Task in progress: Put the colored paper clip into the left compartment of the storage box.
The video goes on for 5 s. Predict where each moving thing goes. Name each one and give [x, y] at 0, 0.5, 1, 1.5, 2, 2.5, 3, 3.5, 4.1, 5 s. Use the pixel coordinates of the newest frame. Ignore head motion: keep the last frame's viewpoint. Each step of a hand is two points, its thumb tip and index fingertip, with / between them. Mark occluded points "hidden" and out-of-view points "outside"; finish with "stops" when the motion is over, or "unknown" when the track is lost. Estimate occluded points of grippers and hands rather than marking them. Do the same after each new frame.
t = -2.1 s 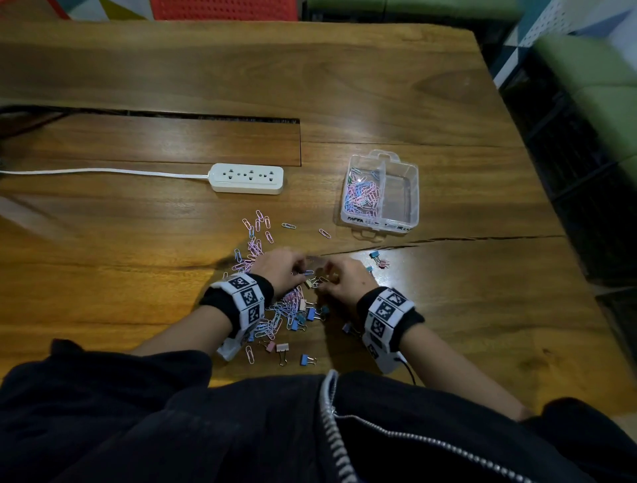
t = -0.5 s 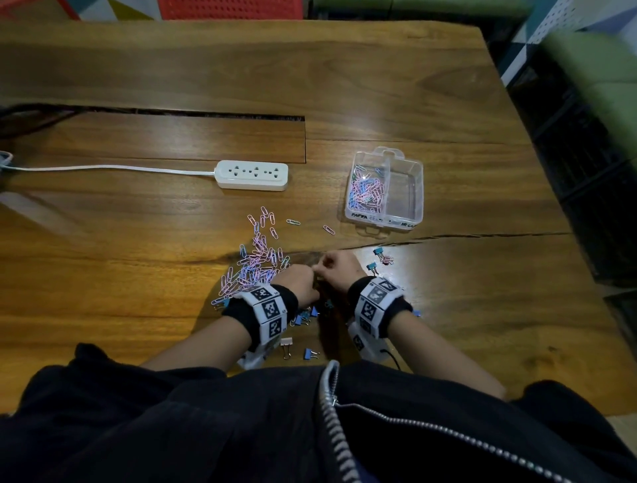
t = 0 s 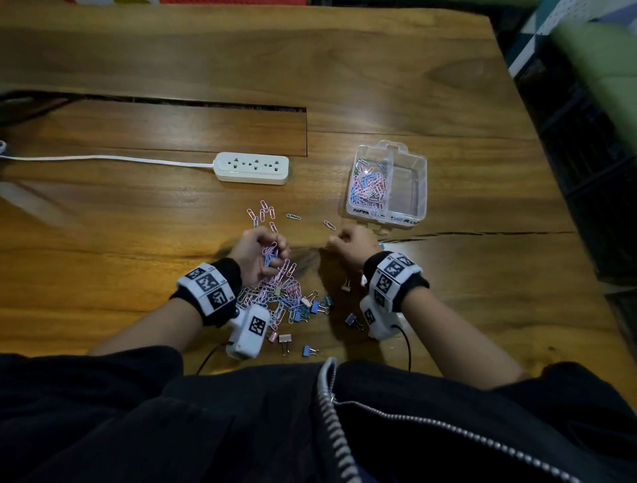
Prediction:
bunch of colored paper clips: [270, 254] [264, 255] [258, 255] [252, 256] [261, 259] [270, 263] [278, 267] [285, 267] [294, 266] [305, 251]
bunch of colored paper clips: hidden hidden hidden hidden hidden [325, 261] [345, 264] hidden hidden hidden
left hand: [280, 242]/[281, 245] [291, 274]/[266, 267] [289, 250]/[283, 263] [260, 237]/[264, 242] [281, 277]/[265, 262] [290, 279]/[278, 285] [288, 263]/[281, 255] [314, 268]/[310, 259] [308, 256]/[306, 251] [326, 245]/[322, 243]
right hand: [330, 237]/[334, 242] [324, 230]/[331, 228] [327, 250]/[315, 244] [290, 270]/[294, 257] [301, 269]/[305, 265] [326, 258]/[327, 256] [346, 248]/[337, 250] [321, 260]/[327, 254] [346, 255]/[346, 256] [371, 246]/[370, 249]

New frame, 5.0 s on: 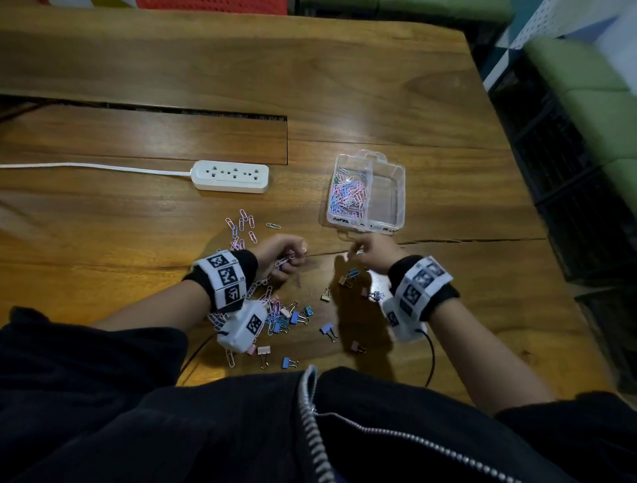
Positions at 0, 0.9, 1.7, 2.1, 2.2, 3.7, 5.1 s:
bunch of colored paper clips: [283, 261] hidden [350, 188] hidden hidden hidden hidden
left hand: [304, 255]/[300, 253] [320, 268]/[311, 277] [350, 141]/[343, 171] [258, 232]/[260, 209] [258, 240]/[248, 214] [248, 228]/[243, 226] [240, 263]/[232, 258]
right hand: [351, 255]/[349, 258] [347, 279]/[350, 270] [368, 177]/[356, 176] [335, 250]/[326, 249] [311, 277]/[303, 276] [266, 266]/[261, 260] [294, 263]/[282, 253]

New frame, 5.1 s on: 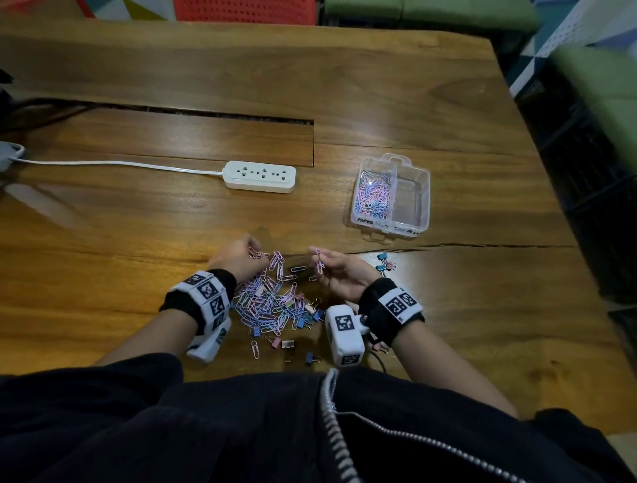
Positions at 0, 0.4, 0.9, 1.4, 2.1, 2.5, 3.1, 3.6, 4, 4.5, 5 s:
bunch of colored paper clips: [258, 255] [258, 261] [259, 269] hidden hidden [269, 252] [280, 258] [257, 253] [237, 247] [234, 253] [232, 258]
left hand: [267, 259]/[260, 254] [272, 259]/[262, 266] [264, 252]/[266, 253] [273, 242]/[281, 251] [281, 256]/[279, 268] [277, 233]/[276, 245] [283, 264]/[281, 254] [278, 251]/[271, 262] [250, 233]/[251, 233] [252, 250]/[245, 260] [248, 260]/[246, 266]
right hand: [319, 260]/[308, 250] [316, 246]/[310, 254] [311, 279]/[314, 272] [328, 267]/[321, 264] [300, 272]/[302, 264] [312, 272]/[308, 267] [291, 284]/[291, 279] [293, 292]/[294, 287] [320, 273]/[309, 270] [301, 240]/[296, 254] [295, 268]/[304, 259]

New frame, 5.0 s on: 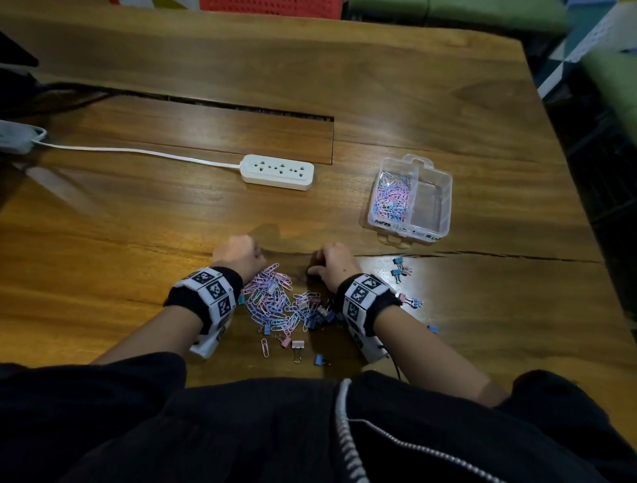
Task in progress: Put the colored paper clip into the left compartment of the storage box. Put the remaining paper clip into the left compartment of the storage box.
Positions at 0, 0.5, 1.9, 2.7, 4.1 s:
bunch of colored paper clips: [246, 254] [243, 259] [312, 244] hidden hidden
left hand: [261, 256]/[259, 262] [251, 250]/[247, 245] [324, 235]/[328, 233] [370, 202]/[370, 206] [294, 272]/[303, 273]
right hand: [308, 267]/[318, 259] [326, 265]/[323, 265] [356, 257]/[358, 248] [395, 228]/[388, 217] [315, 308]/[315, 289]

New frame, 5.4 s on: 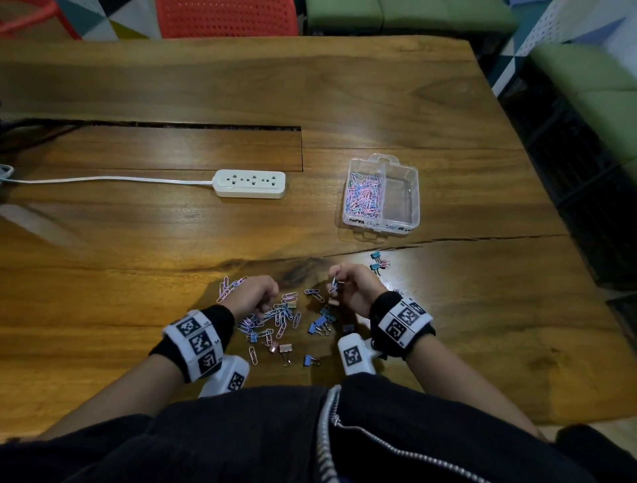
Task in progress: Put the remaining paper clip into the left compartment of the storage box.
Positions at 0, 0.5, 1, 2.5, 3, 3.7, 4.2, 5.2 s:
bunch of colored paper clips: [333, 287] [325, 286] [318, 286] hidden hidden [320, 308] hidden hidden
left hand: [273, 286]/[279, 293] [280, 299]/[273, 309] [271, 285]/[276, 287] [285, 308]/[281, 309] [288, 304]/[281, 310] [278, 337]/[278, 325] [277, 288]/[274, 292] [265, 304]/[260, 309]
right hand: [335, 283]/[331, 275] [310, 298]/[314, 287] [321, 288]/[316, 285] [302, 318]/[301, 301] [309, 304]/[316, 302] [302, 298]/[304, 308] [303, 325]/[300, 315] [285, 320]/[296, 308]

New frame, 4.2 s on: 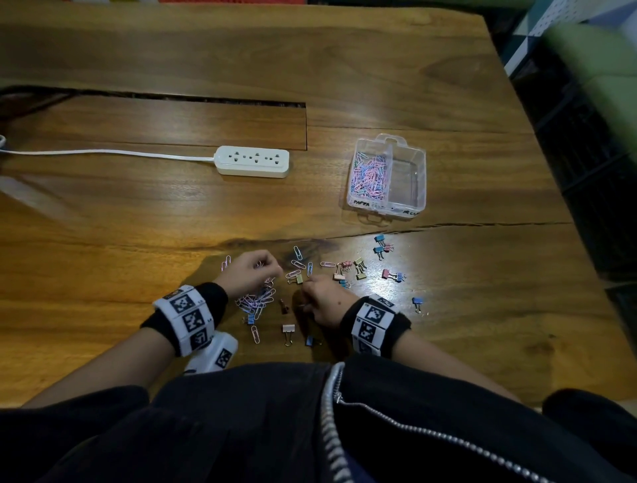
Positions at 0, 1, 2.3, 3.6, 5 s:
bunch of colored paper clips: hidden hidden [268, 279] [332, 205] hidden
bunch of colored paper clips: hidden hidden [322, 268] [379, 208] hidden
left hand: [281, 268]/[277, 273] [268, 285]/[263, 289] [276, 270]/[271, 265] [338, 200]/[338, 194] [299, 275]/[302, 266]
right hand: [305, 306]/[303, 296] [288, 301]/[299, 289] [321, 266]/[310, 259] [378, 202]/[370, 196] [323, 275]/[320, 261]

